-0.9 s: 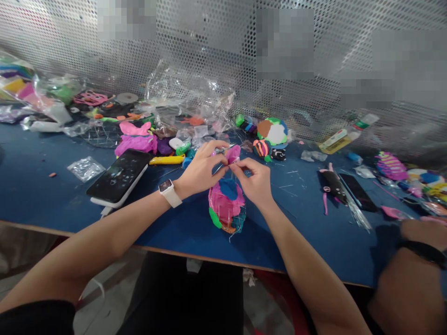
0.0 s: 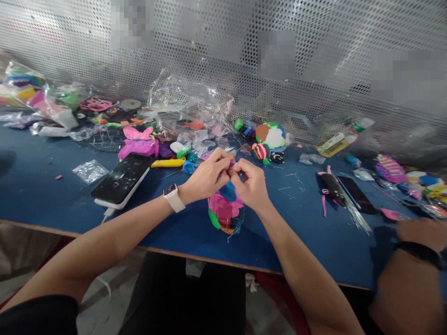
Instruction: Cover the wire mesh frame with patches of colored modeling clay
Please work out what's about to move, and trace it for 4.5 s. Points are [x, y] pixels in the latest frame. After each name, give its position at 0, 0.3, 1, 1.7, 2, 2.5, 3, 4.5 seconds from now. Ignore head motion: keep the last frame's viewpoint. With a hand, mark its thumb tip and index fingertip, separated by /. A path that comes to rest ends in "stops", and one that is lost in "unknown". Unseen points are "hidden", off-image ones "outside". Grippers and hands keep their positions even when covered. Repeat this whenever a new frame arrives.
small plastic bag of magenta clay: [231, 167] [229, 166] [229, 171] [216, 165] [216, 169] [216, 173] [216, 169] [212, 157]
left hand: [223, 170]/[224, 176] [220, 166]/[219, 173] [230, 184]/[235, 165] [229, 174]/[228, 165] [228, 172]/[229, 164] [216, 150]/[224, 167] [216, 145]/[220, 161] [218, 156]/[222, 154]
right hand: [229, 170]/[236, 181] [230, 171]/[237, 181] [236, 172]/[241, 180] [223, 184]/[221, 164] [219, 187]/[215, 166] [215, 186]/[209, 165] [216, 184]/[220, 182] [313, 139]/[297, 149]

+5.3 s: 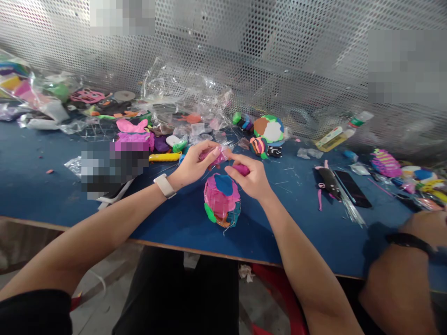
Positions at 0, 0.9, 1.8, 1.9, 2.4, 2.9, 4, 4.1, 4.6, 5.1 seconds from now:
wire mesh frame with colored clay patches: [222, 200] [222, 200] [222, 200] [222, 199] [229, 169] [222, 166] [219, 155] [221, 155] stops
small plastic bag of magenta clay: [212, 155] [254, 161] [261, 167] stops
piece of magenta clay: [241, 169] hidden hidden hidden hidden hidden [237, 163] [237, 164] [221, 165] [221, 167]
left hand: [222, 148]/[221, 153] [216, 156]/[221, 156] [218, 164]/[203, 178] [219, 165]/[203, 178] [220, 147]/[222, 155] [213, 141]/[231, 150] [216, 141]/[226, 161] [218, 143]/[223, 161] [215, 154]/[217, 162] [213, 144]/[226, 156]
right hand: [224, 167]/[221, 155] [239, 150]/[241, 146] [222, 175]/[231, 183] [220, 182]/[230, 187] [233, 156]/[237, 159] [248, 144]/[242, 152] [230, 158]/[229, 158] [230, 158]/[227, 158] [223, 161]/[221, 152] [218, 164]/[222, 160]

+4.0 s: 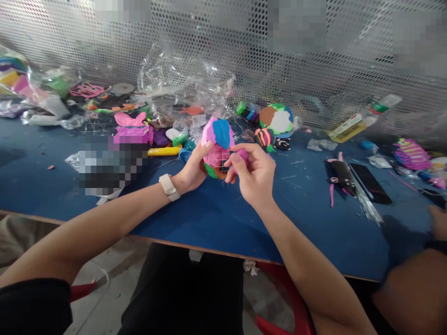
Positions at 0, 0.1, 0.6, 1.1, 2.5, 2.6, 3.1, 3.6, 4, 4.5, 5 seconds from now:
piece of magenta clay: [239, 156] [239, 157] [222, 159] [222, 161] [218, 165] [218, 166] [214, 166] [216, 164] [216, 161] stops
left hand: [216, 133]/[229, 155] [218, 135]/[225, 154] [216, 147]/[219, 155] [213, 135]/[228, 149] [222, 145]/[224, 142] [224, 147]/[223, 141] [221, 145]/[219, 146] [223, 145]/[218, 144] [220, 141]/[222, 141] [214, 137]/[226, 133] [221, 144]/[220, 128]
right hand: [231, 150]/[230, 151] [230, 150]/[228, 151] [223, 154]/[222, 145] [218, 158]/[224, 153] [214, 166]/[218, 163] [214, 167]/[219, 164] [212, 174]/[217, 166] [214, 171]/[218, 162] [215, 168]/[217, 164] [215, 165]/[222, 156] [215, 168]/[221, 157]

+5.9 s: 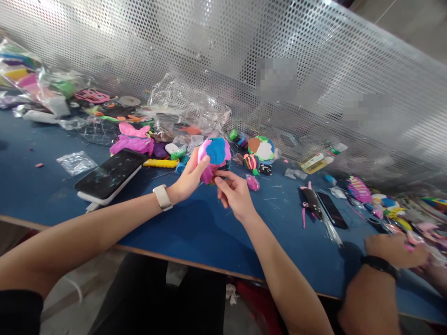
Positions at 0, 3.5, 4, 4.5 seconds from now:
right hand: [213, 176]/[210, 173] [205, 186]/[216, 196] [206, 188]/[216, 198] [211, 182]/[213, 193]

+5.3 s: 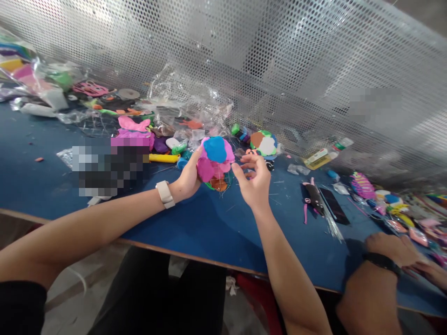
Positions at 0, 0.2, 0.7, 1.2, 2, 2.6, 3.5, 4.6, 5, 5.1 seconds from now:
wire mesh frame with colored clay patches: [216, 163] [218, 166] [228, 164] [229, 164] [231, 162] [230, 162] [227, 163] [236, 160] stops
piece of magenta clay: [207, 169] [207, 172] [216, 165] [215, 165] [217, 165] [214, 167] [211, 166] [221, 161] stops
left hand: [205, 143]/[220, 147] [211, 148]/[220, 152] [225, 164]/[226, 155] [226, 168]/[225, 154] [215, 153]/[231, 151] [216, 156]/[222, 150] [211, 147]/[216, 149] [214, 162]/[226, 143] [214, 167]/[227, 143] [214, 169]/[228, 143]
right hand: [229, 163]/[238, 160] [226, 166]/[221, 161] [229, 162]/[225, 159] [226, 165]/[224, 160] [231, 163]/[230, 158] [225, 166]/[228, 159] [225, 166]/[228, 157] [235, 161]/[234, 156] stops

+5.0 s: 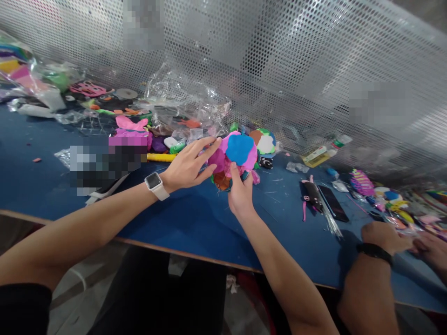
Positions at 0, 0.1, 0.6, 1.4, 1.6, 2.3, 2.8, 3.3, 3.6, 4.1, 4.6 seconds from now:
wire mesh frame with colored clay patches: [233, 159] [233, 160] [234, 159] [226, 159] [235, 157] [242, 158] [241, 158] [242, 159] [243, 158] [235, 161] [238, 162]
piece of magenta clay: [218, 159] [218, 160] [219, 157] hidden hidden [228, 153] [227, 155] [227, 156] [229, 153] [220, 156] [224, 157]
left hand: [212, 166]/[225, 141] [213, 167]/[226, 142] [217, 167]/[222, 138] [216, 162]/[221, 152] [212, 164]/[225, 151] [215, 171]/[229, 154] [214, 168]/[230, 154] [216, 170]/[230, 159] [216, 169]/[228, 163] [219, 158]/[225, 166] [219, 161]/[231, 164]
right hand: [233, 161]/[232, 157] [233, 161]/[232, 157] [232, 161]/[233, 155] [210, 176]/[235, 149] [215, 174]/[234, 151] [231, 168]/[236, 165] [229, 169]/[237, 158] [232, 166]/[237, 164] [234, 165]/[239, 165] [234, 163]/[231, 158] [242, 161]/[235, 157]

